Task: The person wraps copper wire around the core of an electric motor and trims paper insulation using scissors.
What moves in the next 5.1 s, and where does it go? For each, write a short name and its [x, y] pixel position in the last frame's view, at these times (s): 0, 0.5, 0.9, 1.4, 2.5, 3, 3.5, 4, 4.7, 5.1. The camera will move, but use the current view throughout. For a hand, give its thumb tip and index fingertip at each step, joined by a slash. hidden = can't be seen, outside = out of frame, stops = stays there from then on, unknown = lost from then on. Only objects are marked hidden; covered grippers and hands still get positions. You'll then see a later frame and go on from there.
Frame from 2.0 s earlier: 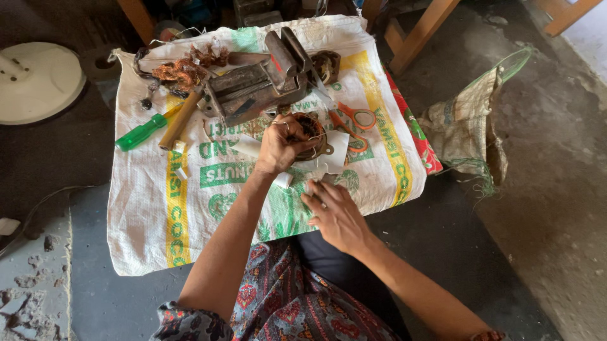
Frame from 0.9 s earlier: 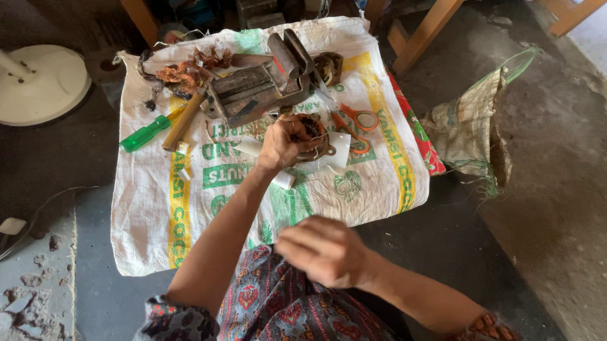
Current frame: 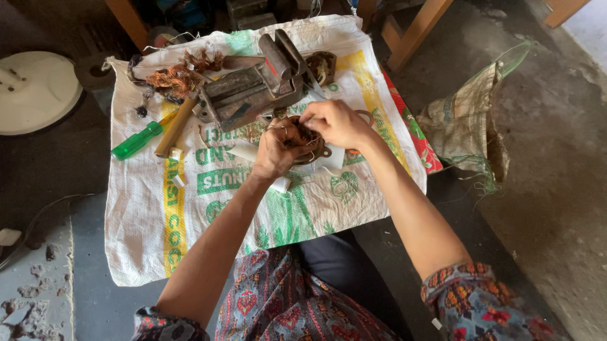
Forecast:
length of white binding thread: [285, 130] [284, 131] [282, 132] [283, 131] [282, 132] [317, 132] [316, 146] [318, 139] [316, 147] [316, 136]
right hand: [309, 125]/[303, 121] [310, 135]/[309, 132] [314, 134]/[311, 132] [311, 131]/[305, 126] [304, 110]/[304, 113] [346, 120]/[344, 115] [323, 158]/[322, 151] [330, 134]/[330, 132] [329, 149]/[325, 145] [328, 130]/[322, 121]

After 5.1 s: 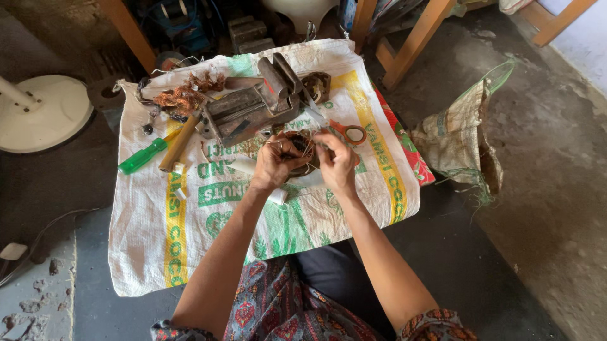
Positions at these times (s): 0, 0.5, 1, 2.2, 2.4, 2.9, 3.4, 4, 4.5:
length of white binding thread: [309, 150] [309, 146] [312, 146] [308, 167] [308, 168] [334, 169] [315, 163] [313, 162] [323, 152]
left hand: [307, 161]/[300, 158] [306, 162]/[300, 156] [305, 162]/[299, 155] [302, 162]/[298, 155] [302, 163]/[298, 155] [304, 163]/[300, 157] [305, 164]/[302, 154] [304, 166]/[300, 155] [308, 178]/[299, 152]
right hand: [320, 144]/[315, 136] [324, 146]/[318, 136] [322, 145]/[319, 138] [327, 177]/[335, 167] [304, 185]/[318, 176] [358, 187]/[354, 188] [376, 171]/[383, 160] [319, 166]/[316, 162] [330, 132]/[326, 144]

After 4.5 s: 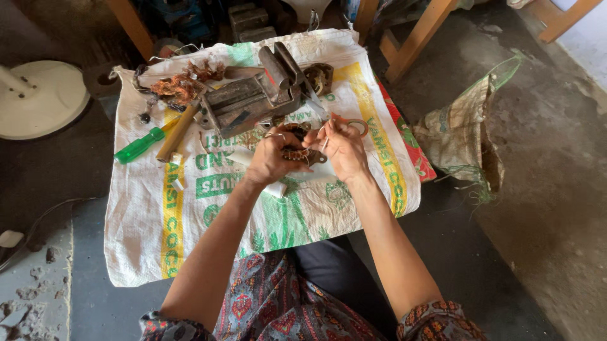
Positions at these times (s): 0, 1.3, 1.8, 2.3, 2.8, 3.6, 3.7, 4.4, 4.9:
length of white binding thread: [323, 145] [305, 153] [305, 147] [308, 146] [310, 146] [302, 127] [298, 128] [263, 141] [261, 140]
left hand: [307, 171]/[299, 144] [299, 163]/[295, 151] [302, 161]/[296, 151] [306, 148]/[300, 139] [310, 148]/[306, 137] [314, 143]/[306, 140] [313, 144]/[306, 140] [306, 135]/[305, 133] [306, 133]/[297, 136]
right hand: [331, 124]/[326, 137] [312, 117]/[313, 132] [293, 99]/[301, 116] [290, 98]/[296, 112] [292, 103]/[298, 119] [290, 77]/[307, 94] [263, 65]/[281, 79] [303, 159]/[315, 151] [325, 153]/[319, 144]

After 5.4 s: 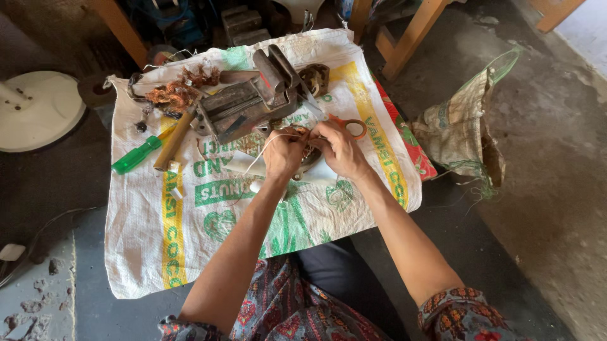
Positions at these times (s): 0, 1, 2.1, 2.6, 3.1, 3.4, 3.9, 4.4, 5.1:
right hand: [322, 142]/[316, 137] [301, 132]/[311, 130] [303, 141]/[300, 135] [307, 149]/[302, 140] [316, 147]/[309, 142] [312, 145]/[307, 143] [311, 142]/[306, 140] [311, 149]/[307, 142] [317, 137]/[317, 136]

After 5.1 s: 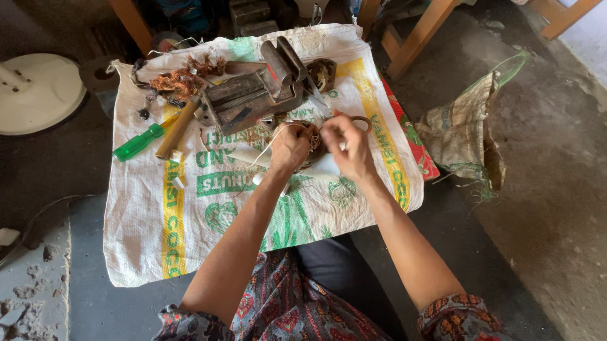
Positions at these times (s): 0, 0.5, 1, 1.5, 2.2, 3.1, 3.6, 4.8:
length of white binding thread: [270, 142] [269, 143] [269, 144] [270, 144] [270, 142] [285, 120] stops
right hand: [325, 131]/[324, 131] [322, 143]/[321, 139] [324, 137]/[323, 139] [325, 144]/[317, 136] [324, 157]/[323, 159] [327, 141]/[329, 148] [322, 145]/[331, 152] [314, 152]/[322, 156]

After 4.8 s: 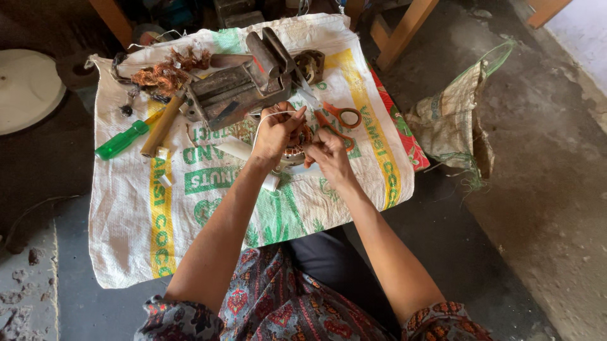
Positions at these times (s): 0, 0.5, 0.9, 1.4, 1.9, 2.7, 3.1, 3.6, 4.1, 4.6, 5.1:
length of white binding thread: [272, 115] [265, 116] [219, 128] [271, 137] hidden hidden hidden hidden hidden hidden hidden
left hand: [304, 109]/[296, 122] [293, 108]/[289, 117] [238, 117]/[242, 122] [295, 155]/[293, 141] [290, 151]/[293, 153] [292, 141]/[289, 142] [294, 139]/[293, 143] [299, 136]/[295, 143] [294, 139]/[295, 140] [299, 134]/[294, 135] [291, 137]/[292, 139]
right hand: [305, 146]/[313, 149] [307, 150]/[312, 153] [306, 148]/[314, 156] [311, 151]/[310, 151] [309, 151]/[312, 154] [306, 147]/[313, 154] [313, 150]/[309, 151] [301, 146]/[308, 156] [300, 151]/[300, 161] [309, 160]/[307, 160] [302, 158]/[315, 137]

